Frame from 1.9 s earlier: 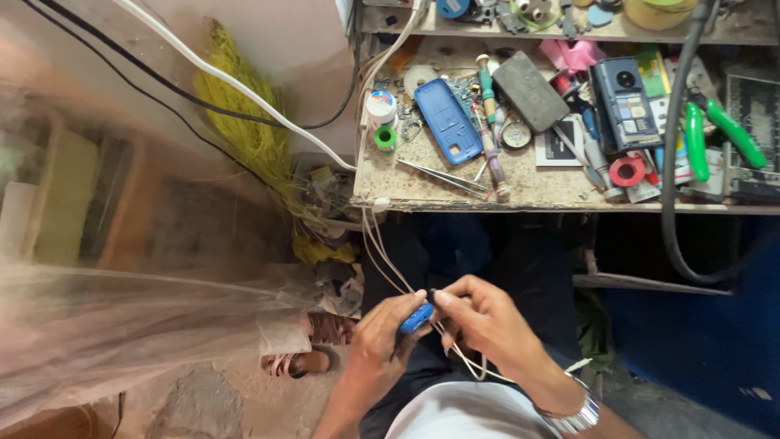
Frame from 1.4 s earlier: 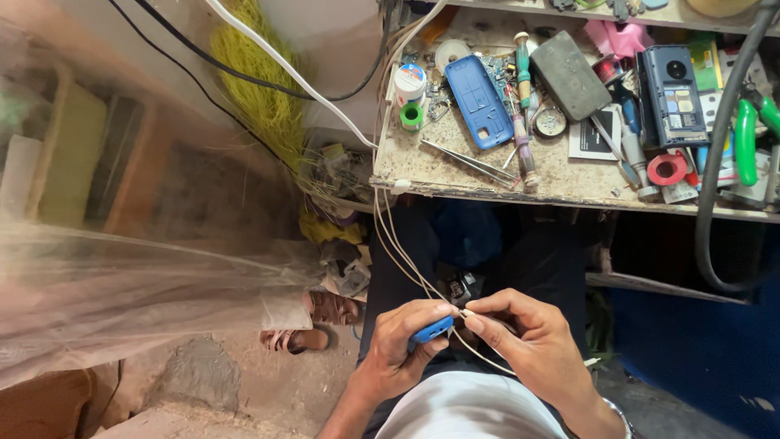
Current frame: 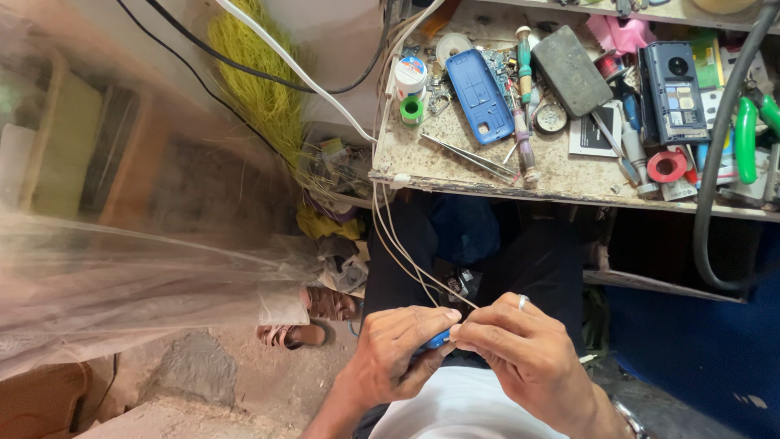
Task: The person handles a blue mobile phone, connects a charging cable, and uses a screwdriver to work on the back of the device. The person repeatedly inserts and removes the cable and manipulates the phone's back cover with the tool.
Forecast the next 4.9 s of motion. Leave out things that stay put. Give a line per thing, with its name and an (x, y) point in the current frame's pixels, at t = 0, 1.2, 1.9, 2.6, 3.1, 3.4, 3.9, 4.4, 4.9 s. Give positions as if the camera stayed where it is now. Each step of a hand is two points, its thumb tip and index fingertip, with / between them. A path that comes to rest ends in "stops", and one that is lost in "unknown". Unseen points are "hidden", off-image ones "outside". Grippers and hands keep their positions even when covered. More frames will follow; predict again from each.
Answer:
blue keypad phone: (436, 340) (440, 345) (447, 399) (447, 409) (448, 408) (449, 405) (453, 405) (457, 410) (446, 381)
white charging cable: (420, 271) (420, 275) (454, 297) (458, 297) (460, 297) (466, 295) (466, 294) (465, 293) (457, 286)
left hand: (452, 347)/(451, 315) (453, 360)/(451, 338) (460, 411)/(465, 414) (453, 435)/(468, 421) (455, 431)/(470, 411) (462, 426)/(469, 408) (467, 424)/(467, 409) (469, 431)/(465, 412) (458, 398)/(461, 370)
right hand: (464, 346)/(457, 330) (471, 357)/(456, 341) (489, 413)/(471, 396) (485, 426)/(478, 400) (477, 434)/(471, 407) outside/(475, 404) (493, 429)/(477, 409) (500, 421)/(477, 407) (516, 400)/(513, 343)

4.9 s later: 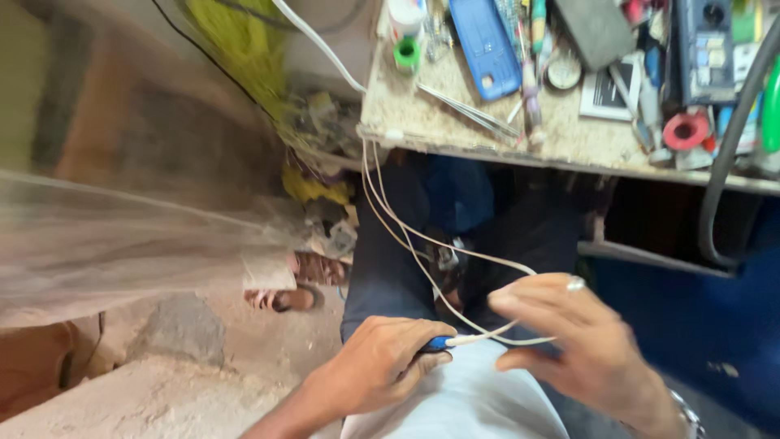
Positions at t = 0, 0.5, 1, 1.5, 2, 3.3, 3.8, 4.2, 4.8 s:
blue keypad phone: (434, 345) (433, 275) (430, 225) (423, 225) (417, 239) (419, 234) (418, 233) (416, 235) (405, 237)
white charging cable: (448, 248) (453, 213) (447, 178) (442, 288) (425, 300) (428, 301) (427, 300) (422, 302) (415, 304)
left hand: (446, 363)/(451, 335) (463, 336)/(494, 318) (420, 230)/(419, 232) (411, 226)/(415, 223) (403, 242)/(409, 238) (410, 236)/(409, 239) (409, 237)/(408, 239) (403, 241)/(406, 241) (394, 243)/(397, 241)
right hand: (507, 365)/(507, 307) (466, 286)/(451, 305) (458, 237)/(438, 253) (450, 236)/(430, 247) (446, 250)/(421, 248) (447, 246)/(423, 251) (446, 246)/(422, 250) (446, 247)/(421, 249) (437, 245)/(414, 250)

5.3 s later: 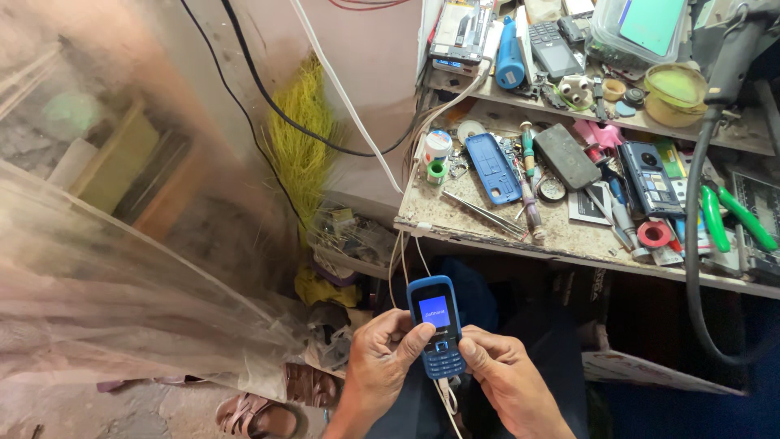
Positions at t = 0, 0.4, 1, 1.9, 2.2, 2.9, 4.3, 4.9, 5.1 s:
blue keypad phone: (438, 327) (427, 327) (409, 321) (457, 325) (473, 327) (381, 293) (387, 271) (387, 270) (404, 268)
white charging cable: (448, 400) (445, 396) (445, 351) hidden hidden (458, 346) (446, 313) stops
pink-handled screwdriver: (530, 205) (530, 205) (530, 205) (530, 205) (530, 205) (530, 205) (544, 190) (604, 180) (571, 234)
left hand: (428, 330)/(428, 334) (418, 329)/(418, 328) (399, 321)/(407, 314) unknown
right hand: (464, 341)/(439, 346) (475, 337)/(448, 334) (513, 319)/(494, 312) (464, 322)/(451, 317) (443, 326)/(429, 318) (538, 361)/(526, 356) (544, 204)/(552, 184) (593, 184)/(583, 185) (552, 227)/(537, 239)

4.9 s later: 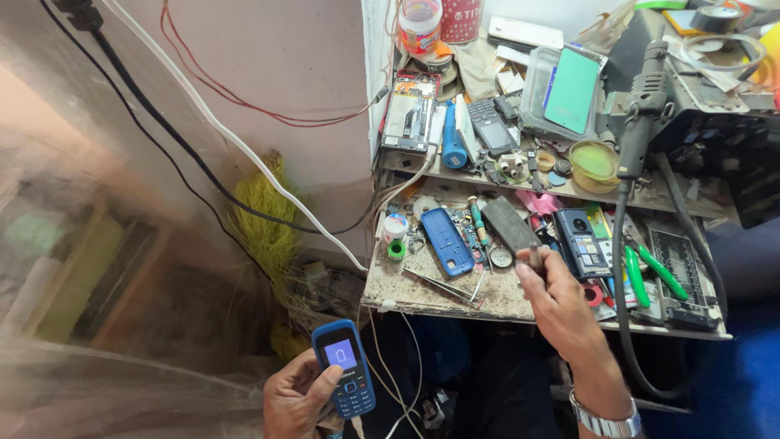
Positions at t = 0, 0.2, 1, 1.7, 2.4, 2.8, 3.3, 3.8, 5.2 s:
blue keypad phone: (344, 368) (360, 366) (381, 346) (380, 343) (381, 346) (381, 346) (381, 349) (377, 349) hidden
white charging cable: (412, 402) (407, 407) (413, 435) (406, 422) (411, 426) (414, 428) (412, 430) (427, 415) hidden
pink-handled screwdriver: (534, 260) (510, 314) (437, 407) (437, 398) (438, 404) (439, 403) (439, 405) (437, 410) hidden
left hand: (336, 369)/(340, 354) (353, 366)/(356, 354) (375, 351)/(374, 348) (374, 352)/(371, 347) (376, 354)/(373, 351) (376, 356)/(372, 352) (377, 357)/(372, 354) (371, 357)/(364, 352) (422, 340)/(419, 329)
right hand: (523, 270)/(516, 266) (491, 314)/(480, 322) (408, 396)/(418, 386) (413, 387)/(423, 373) (414, 387)/(427, 383) (415, 390)/(428, 384) (415, 392)/(427, 386) (416, 393)/(430, 390) (477, 402)/(499, 406)

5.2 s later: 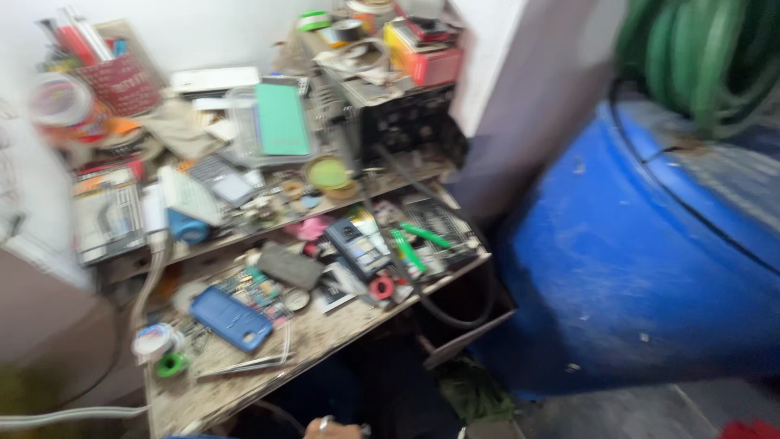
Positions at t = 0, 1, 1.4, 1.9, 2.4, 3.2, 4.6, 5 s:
white charging cable: hidden (308, 429) outside stops
pink-handled screwdriver: hidden (377, 404) (335, 417) (283, 434) outside (315, 307) (311, 389) (292, 392)
black phone battery: hidden hidden outside outside outside (315, 332) stops
left hand: (262, 425)/(257, 414) outside outside/(248, 414) outside outside outside/(244, 428) outside/(272, 429) outside
right hand: outside (362, 405)/(367, 390) (307, 430)/(302, 420) outside outside (301, 317)/(303, 301) (291, 405)/(291, 407) (264, 405)/(267, 407)

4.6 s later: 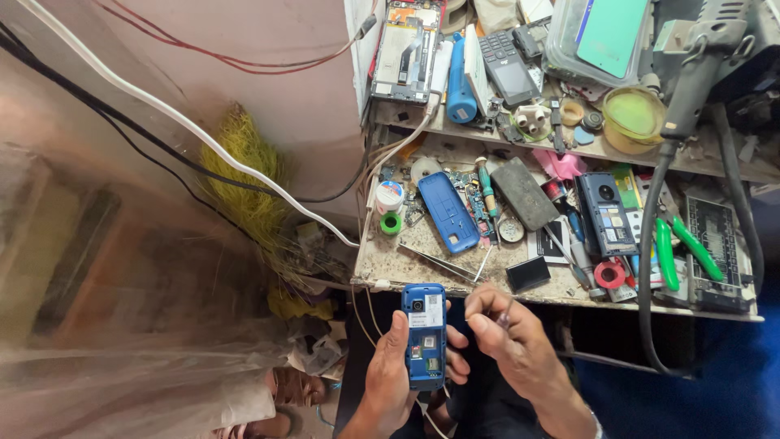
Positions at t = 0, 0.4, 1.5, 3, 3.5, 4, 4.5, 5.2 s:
blue keypad phone: (424, 335) (433, 352) (400, 354) (411, 368) (412, 343) (411, 339) stops
pink-handled screwdriver: (502, 318) (493, 313) (480, 330) (468, 348) (469, 314) (462, 307) stops
left hand: (392, 314)/(450, 324) (401, 329)/(458, 350) (368, 333)/(414, 289) (415, 327)/(428, 318) (400, 302)/(424, 298) (406, 303)/(423, 298) (392, 296)/(420, 299) (392, 295)/(421, 300)
right hand: (478, 318)/(473, 318) (464, 306)/(461, 307) (480, 346)/(485, 320) (469, 362)/(470, 343) (476, 325)/(481, 307) (467, 317)/(474, 301) stops

